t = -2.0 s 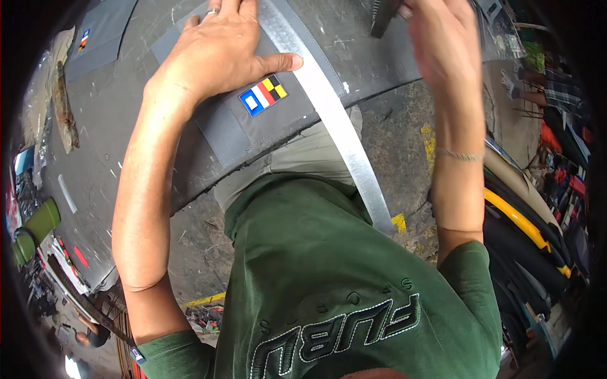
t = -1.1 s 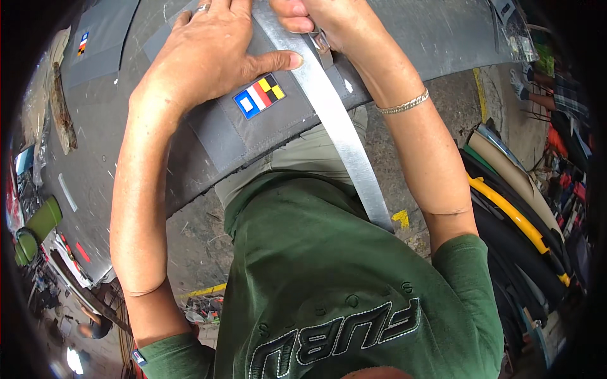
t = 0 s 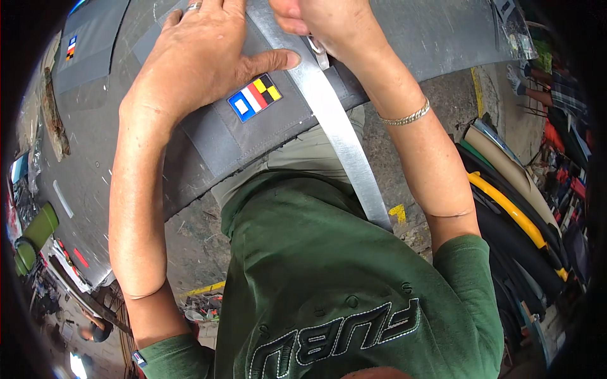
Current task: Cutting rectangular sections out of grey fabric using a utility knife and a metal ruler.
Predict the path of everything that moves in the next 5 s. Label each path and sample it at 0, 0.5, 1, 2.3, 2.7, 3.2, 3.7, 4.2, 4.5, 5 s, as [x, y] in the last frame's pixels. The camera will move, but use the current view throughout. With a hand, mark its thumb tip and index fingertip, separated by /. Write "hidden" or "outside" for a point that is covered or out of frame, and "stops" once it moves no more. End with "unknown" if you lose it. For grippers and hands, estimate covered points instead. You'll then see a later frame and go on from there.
long metal ruler: [321, 97] [323, 97] [326, 97] [288, 65] [330, 12] [396, 21] [414, 23] [380, 48] [363, 52] [275, 71]
black utility knife: [317, 45] [315, 46] [309, 27] [408, 166] [419, 181] [438, 168] [444, 179] [432, 174] [430, 186] [398, 205]
grey fabric panel with flag patch: [239, 76] [240, 74] [243, 70] [220, 58] [239, 59] [275, 3] [313, 26] stops
right hand: outside outside outside [392, 157]/[396, 149] [410, 171]/[418, 155] [426, 159]/[426, 162] [426, 164]/[425, 167] [404, 155]/[408, 147] [401, 165]/[411, 139] [375, 193]/[374, 169]

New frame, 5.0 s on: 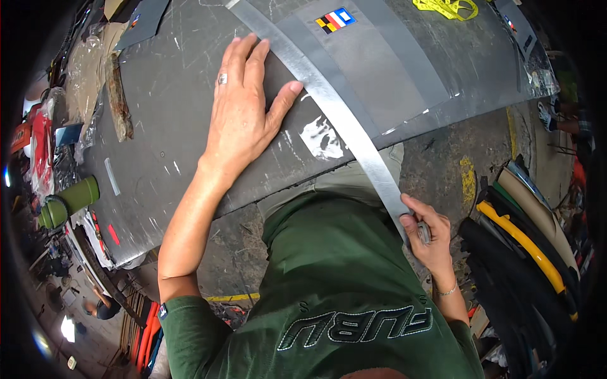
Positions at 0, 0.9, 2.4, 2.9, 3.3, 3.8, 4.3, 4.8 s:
long metal ruler: [332, 106] [329, 117] [342, 124] [339, 125] [336, 123] [336, 123] [338, 122] [337, 115]
black utility knife: [424, 232] [392, 178] [397, 153] [397, 153] [394, 149] [394, 149] [395, 150] [400, 151]
left hand: [307, 92]/[269, 47] [311, 92]/[284, 52] unknown
right hand: [405, 220]/[406, 198] [368, 175]/[370, 175] [371, 155]/[370, 160] [371, 155]/[370, 161] [370, 153]/[368, 160] [371, 152]/[368, 160] [372, 154]/[371, 161] [374, 155]/[373, 164]

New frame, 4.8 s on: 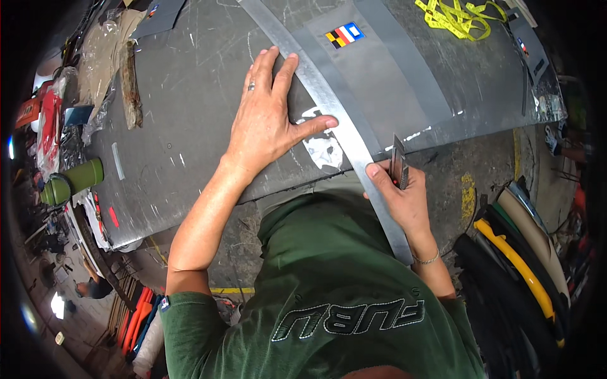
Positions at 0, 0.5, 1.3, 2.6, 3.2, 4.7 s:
long metal ruler: [341, 123] [340, 121] [339, 122] [348, 136] [350, 128] [349, 135]
black utility knife: [398, 164] [399, 167] [399, 169] [390, 155] [331, 69] [325, 66]
right hand: [372, 166]/[371, 174] [372, 169]/[372, 176] [372, 170]/[372, 177] [374, 165]/[374, 166] [356, 95]/[344, 54] [339, 105]/[347, 58]

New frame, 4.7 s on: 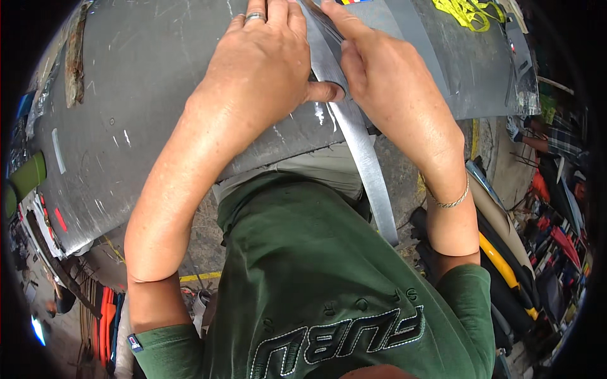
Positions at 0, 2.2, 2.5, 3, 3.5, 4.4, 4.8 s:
long metal ruler: [343, 104] [351, 120] stops
black utility knife: [324, 23] [487, 51] [380, 56] [353, 70] [351, 70] [350, 69] [379, 58]
left hand: [336, 93]/[297, 6] [341, 82]/outside [332, 90]/outside [332, 94]/[286, 3] [326, 95]/[282, 4] [333, 93]/outside [330, 88]/[283, 2]
right hand: [337, 68]/[350, 19] [537, 38]/[514, 11] outside outside outside outside outside

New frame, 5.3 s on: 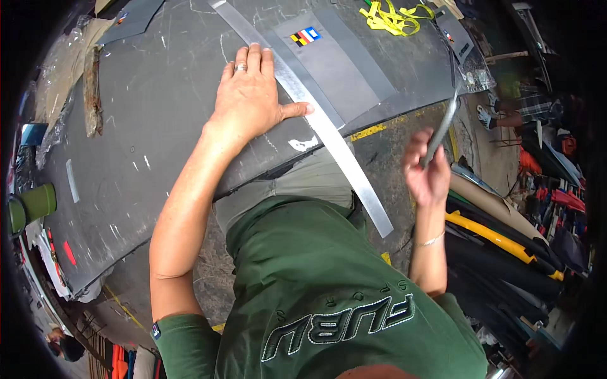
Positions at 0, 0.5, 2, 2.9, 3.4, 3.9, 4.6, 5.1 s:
long metal ruler: [315, 116] [301, 100] [301, 108] stops
black utility knife: [439, 133] [355, 164] [331, 158] [346, 146] [349, 144] stops
left hand: [309, 110]/[265, 49] [295, 96]/[263, 52] [299, 112]/[271, 57] [295, 109]/[271, 48] [291, 107]/[274, 47] [298, 109]/[269, 50] [293, 110]/[275, 48] [289, 93]/[275, 48]
right hand: [442, 149]/[429, 127] [355, 182]/[363, 168] [327, 164]/[340, 166] [325, 152]/[327, 159] stops

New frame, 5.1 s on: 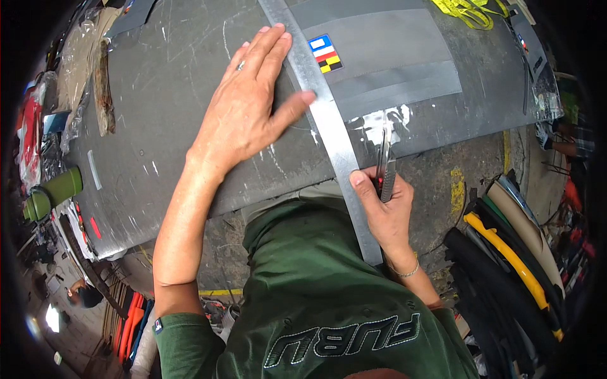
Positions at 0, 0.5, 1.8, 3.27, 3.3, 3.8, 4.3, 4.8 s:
long metal ruler: [326, 116] [330, 124] [336, 130] [326, 117] [329, 117] [327, 121] [335, 127] hidden
black utility knife: [386, 166] [386, 168] [371, 152] [385, 160] [387, 160] [385, 162] [367, 146] [358, 144]
left hand: [312, 95]/[293, 35] [329, 111]/[296, 32] [319, 106]/[295, 41] [309, 110]/[299, 30] [310, 118]/[302, 32] [334, 111]/[308, 27] [329, 102]/[300, 27] unknown
right hand: [354, 174]/[359, 180] [355, 172]/[360, 179] [372, 178]/[383, 131] [360, 176]/[365, 174] [360, 175]/[365, 174] [359, 177]/[363, 175] [386, 182]/[377, 133] [375, 186]/[369, 126]

